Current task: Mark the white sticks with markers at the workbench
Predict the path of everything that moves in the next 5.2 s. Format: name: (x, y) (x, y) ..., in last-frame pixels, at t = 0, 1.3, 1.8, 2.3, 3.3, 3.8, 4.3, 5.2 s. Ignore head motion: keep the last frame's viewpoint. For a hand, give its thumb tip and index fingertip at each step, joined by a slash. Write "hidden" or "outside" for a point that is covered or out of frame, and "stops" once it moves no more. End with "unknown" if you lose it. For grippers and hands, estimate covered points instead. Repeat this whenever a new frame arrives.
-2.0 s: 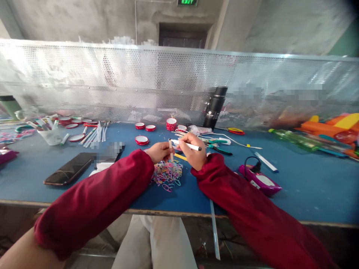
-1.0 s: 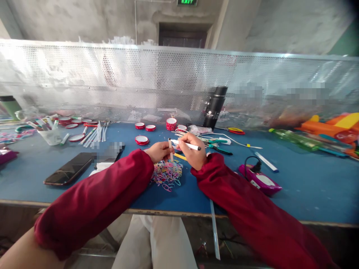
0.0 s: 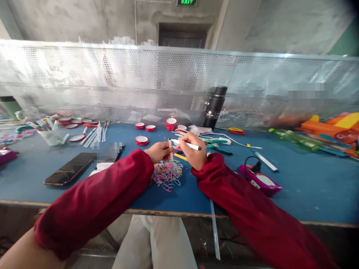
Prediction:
right hand: (180, 141)/(181, 144) (181, 141)/(181, 144) (180, 141)/(181, 144) (180, 141)/(180, 144) (180, 141)/(180, 144) (180, 141)/(181, 144) (181, 141)/(181, 144) (182, 137)/(180, 133)

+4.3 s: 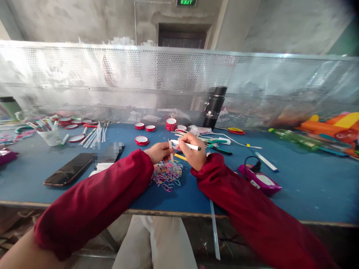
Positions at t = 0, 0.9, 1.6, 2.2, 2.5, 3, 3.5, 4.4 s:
white marker with black end: (186, 145) (189, 139) (191, 139) (190, 145) stops
right hand: (180, 141)/(180, 144) (182, 137)/(179, 133) (184, 137)/(182, 133) (183, 140)/(185, 143) stops

